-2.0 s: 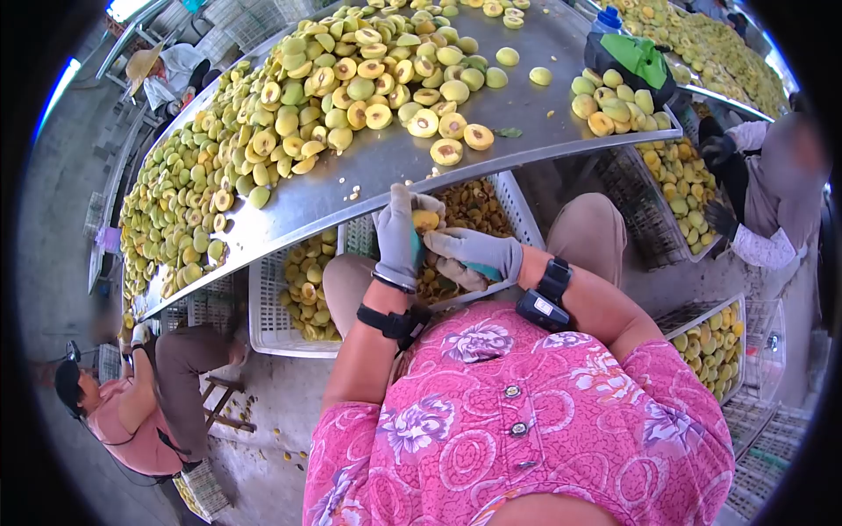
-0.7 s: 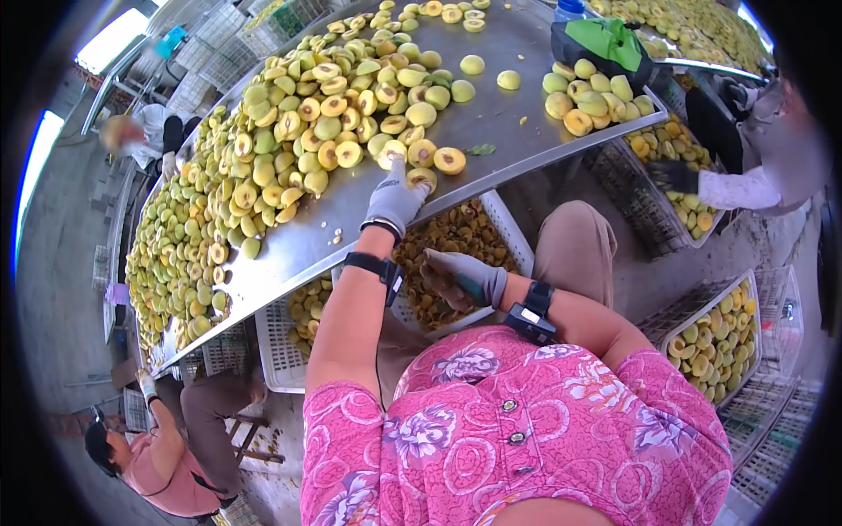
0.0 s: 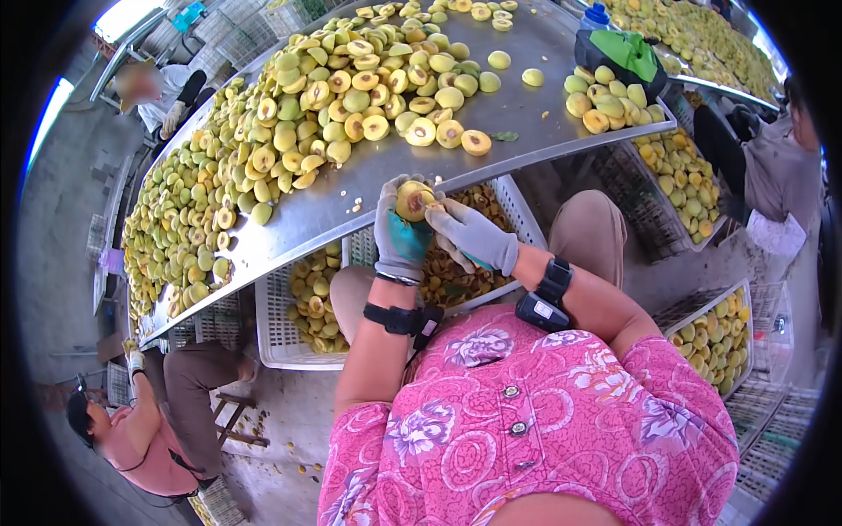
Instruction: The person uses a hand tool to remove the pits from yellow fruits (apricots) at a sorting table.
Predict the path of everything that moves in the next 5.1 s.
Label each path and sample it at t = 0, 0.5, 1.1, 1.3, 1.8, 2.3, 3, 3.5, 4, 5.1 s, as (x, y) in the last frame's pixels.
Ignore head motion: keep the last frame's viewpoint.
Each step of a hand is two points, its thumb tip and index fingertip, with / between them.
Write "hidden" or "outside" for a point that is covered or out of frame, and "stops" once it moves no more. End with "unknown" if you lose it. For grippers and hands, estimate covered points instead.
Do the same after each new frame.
yellow apricot half: (414, 200) (420, 206) (423, 214) (422, 221) (418, 231) (422, 235) (405, 242) hidden hidden hidden
pale yellow apricot half: (421, 131) (421, 131) (421, 131) (421, 131) (421, 131) (421, 131) (421, 131) (421, 131) (440, 138) (438, 199)
small metal pitting tool: (429, 206) (430, 214) (429, 224) (427, 231) (422, 245) (424, 247) (421, 257) (437, 209) (453, 192) (446, 208)
left hand: (386, 182)/(404, 177) (396, 191)/(413, 182) (384, 185)/(417, 193) (388, 186)/(421, 198) (385, 203)/(421, 216) (392, 203)/(419, 218) (371, 214)/(399, 224) (389, 159)/(373, 147) (440, 140)/(423, 131) (408, 179)/(426, 177)
right hand: (430, 211)/(429, 221) (430, 217)/(425, 221) (428, 230)/(433, 247) (427, 234)/(435, 254) (425, 243)/(435, 267) (426, 246)/(437, 270) (435, 246)/(437, 276) (447, 207)/(440, 237) (465, 193)/(452, 219) (452, 212)/(446, 221)

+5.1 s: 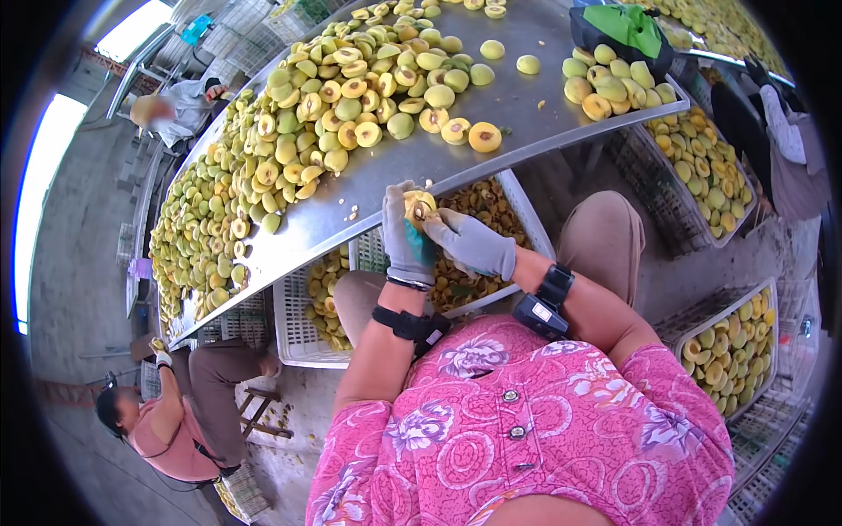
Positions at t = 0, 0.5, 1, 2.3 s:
pale yellow apricot half: (418, 206) (423, 219) (415, 242) hidden
orange-yellow apricot half: (484, 137) (484, 137) (484, 137) (416, 156)
small metal pitting tool: (424, 216) (427, 232) (415, 257) hidden
left hand: (387, 188)/(408, 184) (389, 184)/(426, 197) (390, 202)/(427, 226) (433, 148)/(428, 138)
right hand: (428, 220)/(427, 229) (427, 237)/(433, 255) (426, 252)/(431, 278) (457, 219)/(450, 241)

